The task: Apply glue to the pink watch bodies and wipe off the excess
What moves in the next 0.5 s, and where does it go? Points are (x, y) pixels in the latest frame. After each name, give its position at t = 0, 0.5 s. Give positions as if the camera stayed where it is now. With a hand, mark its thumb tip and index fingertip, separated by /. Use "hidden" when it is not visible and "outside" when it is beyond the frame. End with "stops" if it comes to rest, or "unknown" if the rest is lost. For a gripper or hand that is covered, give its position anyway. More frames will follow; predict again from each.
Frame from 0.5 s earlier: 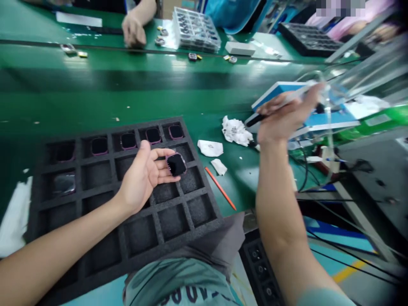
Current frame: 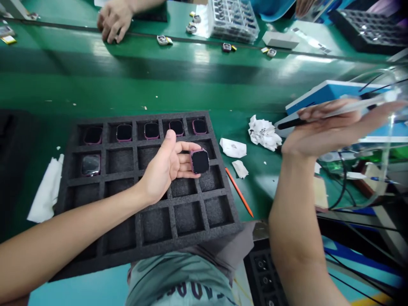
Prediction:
black glue dispenser pen: (300, 121) (282, 125)
left hand: (176, 121)/(202, 151) (208, 169)/(202, 155)
right hand: outside/(317, 119) (377, 111)/(299, 119)

